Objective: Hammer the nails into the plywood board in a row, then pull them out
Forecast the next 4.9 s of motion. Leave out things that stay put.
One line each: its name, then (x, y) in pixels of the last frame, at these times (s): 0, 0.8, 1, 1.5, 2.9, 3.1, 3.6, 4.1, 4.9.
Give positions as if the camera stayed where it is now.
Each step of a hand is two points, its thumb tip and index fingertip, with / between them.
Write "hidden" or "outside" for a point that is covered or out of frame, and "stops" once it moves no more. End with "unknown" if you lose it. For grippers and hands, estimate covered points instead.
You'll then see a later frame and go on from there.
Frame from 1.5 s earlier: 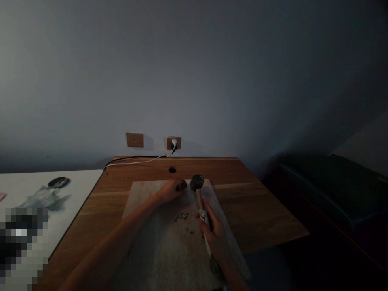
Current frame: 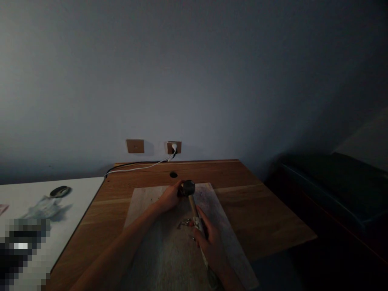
hammer with worn wooden handle: (196, 221) (199, 220) (206, 218) (203, 218) (197, 217) (192, 221) (191, 222) (191, 221) (203, 219)
small metal nail: hidden hidden hidden (190, 214) (179, 191) (179, 194) (178, 194) (178, 193) hidden
left hand: (182, 198)/(186, 184) (180, 200)/(182, 196) (183, 215)/(184, 212) (183, 219)/(186, 217) (176, 197)/(179, 193) (175, 197)/(180, 188) (177, 198)/(180, 187) (176, 197)/(180, 187) (182, 228)/(187, 222)
right hand: (195, 226)/(195, 206) (197, 225)/(199, 205) (202, 221)/(206, 203) (201, 222)/(204, 204) (194, 223)/(196, 203) (188, 227)/(190, 206) (189, 228)/(189, 207) (189, 228)/(189, 207) (200, 222)/(203, 204)

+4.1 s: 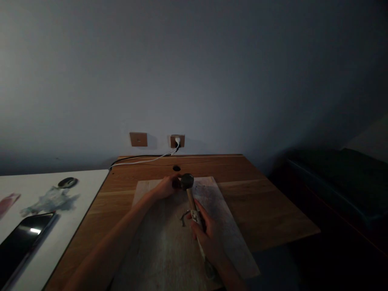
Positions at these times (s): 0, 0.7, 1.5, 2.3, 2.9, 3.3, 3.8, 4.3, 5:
hammer with worn wooden handle: (194, 213) (206, 212) (203, 212) (189, 210) (187, 212) (187, 213) (201, 210) stops
small metal nail: hidden (190, 213) (175, 184) (174, 185) (173, 187) (174, 187) hidden hidden hidden
small metal nail: hidden hidden hidden hidden hidden hidden hidden (185, 209) (168, 183)
left hand: (179, 190)/(183, 180) (185, 220)/(190, 214) (169, 189)/(175, 189) (171, 189)/(176, 185) (172, 190)/(178, 179) (173, 190)/(177, 183) (174, 201)/(179, 197) (178, 218)/(181, 215) (162, 187)/(169, 188)
right hand: (192, 219)/(192, 200) (203, 214)/(206, 197) (200, 214)/(204, 197) (187, 216)/(187, 196) (184, 218)/(183, 197) (184, 220)/(184, 198) (198, 214)/(202, 197) stops

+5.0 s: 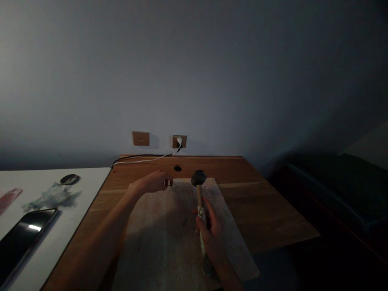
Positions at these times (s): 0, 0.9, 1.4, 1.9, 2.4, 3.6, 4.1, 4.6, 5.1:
hammer with worn wooden handle: (201, 211) (200, 212) (200, 212) (188, 212) (183, 212) (183, 213) (197, 209) (212, 207) (208, 208)
small metal nail: hidden hidden (186, 222) (186, 222) (186, 222) (186, 222) (186, 222) (188, 217) (182, 199)
left hand: (163, 187)/(170, 188) (165, 189)/(168, 189) (166, 190)/(170, 190) (166, 190)/(172, 187) (168, 191)/(172, 186) (167, 191)/(172, 186) (169, 192)/(174, 183) (183, 224)/(185, 222) (174, 207)/(177, 206)
right hand: (197, 214)/(202, 199) (197, 215)/(201, 199) (197, 215)/(201, 199) (185, 219)/(186, 199) (181, 219)/(180, 198) (180, 222)/(180, 200) (194, 214)/(196, 196) (208, 210)/(211, 194) (205, 211)/(207, 195)

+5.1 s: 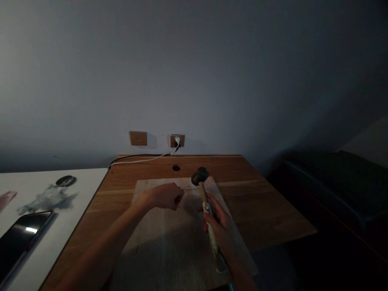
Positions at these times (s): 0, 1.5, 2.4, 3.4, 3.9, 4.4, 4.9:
hammer with worn wooden handle: (206, 207) (192, 209) (179, 204) (178, 211) (176, 212) (184, 205) (205, 198)
small metal nail: (181, 199) (163, 184) (160, 184) (160, 187) (160, 187) stops
left hand: (172, 207)/(176, 205) (159, 189)/(163, 187) (158, 193)/(162, 184) (157, 193)/(162, 177) (158, 192)/(162, 178) (157, 194)/(163, 180) (193, 234)/(197, 231)
right hand: (203, 211)/(205, 194) (190, 215)/(191, 195) (176, 209)/(177, 192) (175, 218)/(174, 197) (174, 220)/(173, 199) (181, 210)/(183, 191) (202, 198)/(206, 183)

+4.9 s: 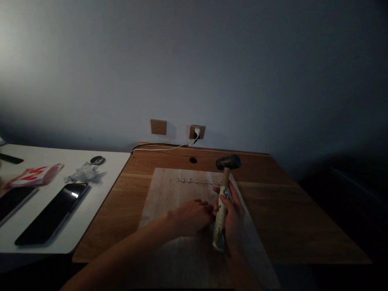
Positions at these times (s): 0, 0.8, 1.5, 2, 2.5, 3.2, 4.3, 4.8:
hammer with worn wooden handle: (224, 194) (198, 198) (189, 203) (186, 204) (186, 205) (187, 204) (188, 204) (220, 203)
small metal nail: (211, 217) (172, 177) stops
left hand: (207, 227)/(211, 226) (168, 181)/(172, 179) stops
right hand: (221, 194)/(226, 179) (195, 203)/(197, 183) (186, 208)/(186, 188) (183, 211)/(183, 189) (182, 210)/(183, 189) (183, 211)/(183, 189) (184, 210)/(186, 189) (213, 195)/(218, 192)

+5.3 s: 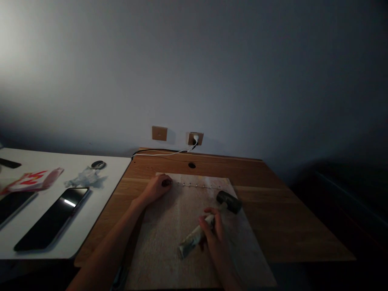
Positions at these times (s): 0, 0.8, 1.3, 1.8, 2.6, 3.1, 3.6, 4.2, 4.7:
hammer with worn wooden handle: (214, 211) (206, 222) stops
plywood board: (193, 225) (194, 223) (233, 216) (267, 210) (236, 220) (196, 223) stops
left hand: (168, 185)/(171, 183) (158, 173)/(158, 169) (194, 182)/(193, 170) (222, 184)/(223, 173) (195, 174)/(196, 171) (176, 177)/(176, 178) (174, 188)/(177, 186) (174, 187)/(177, 186) (174, 181)/(173, 182)

